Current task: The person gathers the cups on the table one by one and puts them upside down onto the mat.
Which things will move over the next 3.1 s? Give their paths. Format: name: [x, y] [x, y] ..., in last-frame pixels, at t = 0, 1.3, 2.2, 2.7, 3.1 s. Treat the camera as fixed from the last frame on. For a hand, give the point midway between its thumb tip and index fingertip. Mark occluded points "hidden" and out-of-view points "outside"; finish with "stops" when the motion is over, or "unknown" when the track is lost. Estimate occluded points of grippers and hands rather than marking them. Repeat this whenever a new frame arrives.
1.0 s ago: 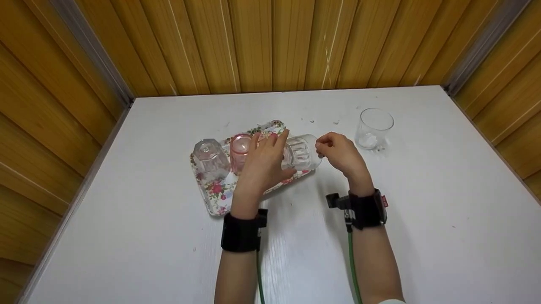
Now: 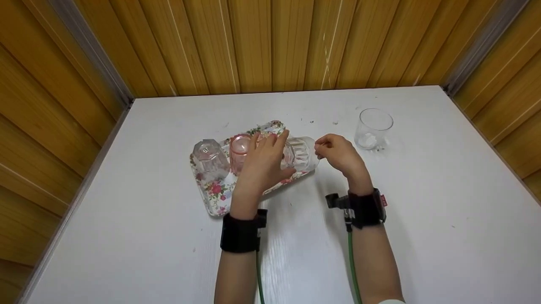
faceted clear glass: [299, 155] [291, 155] [286, 155] [282, 155] [281, 155]
right hand: [321, 148] [330, 145] [365, 133] [364, 136] [364, 139]

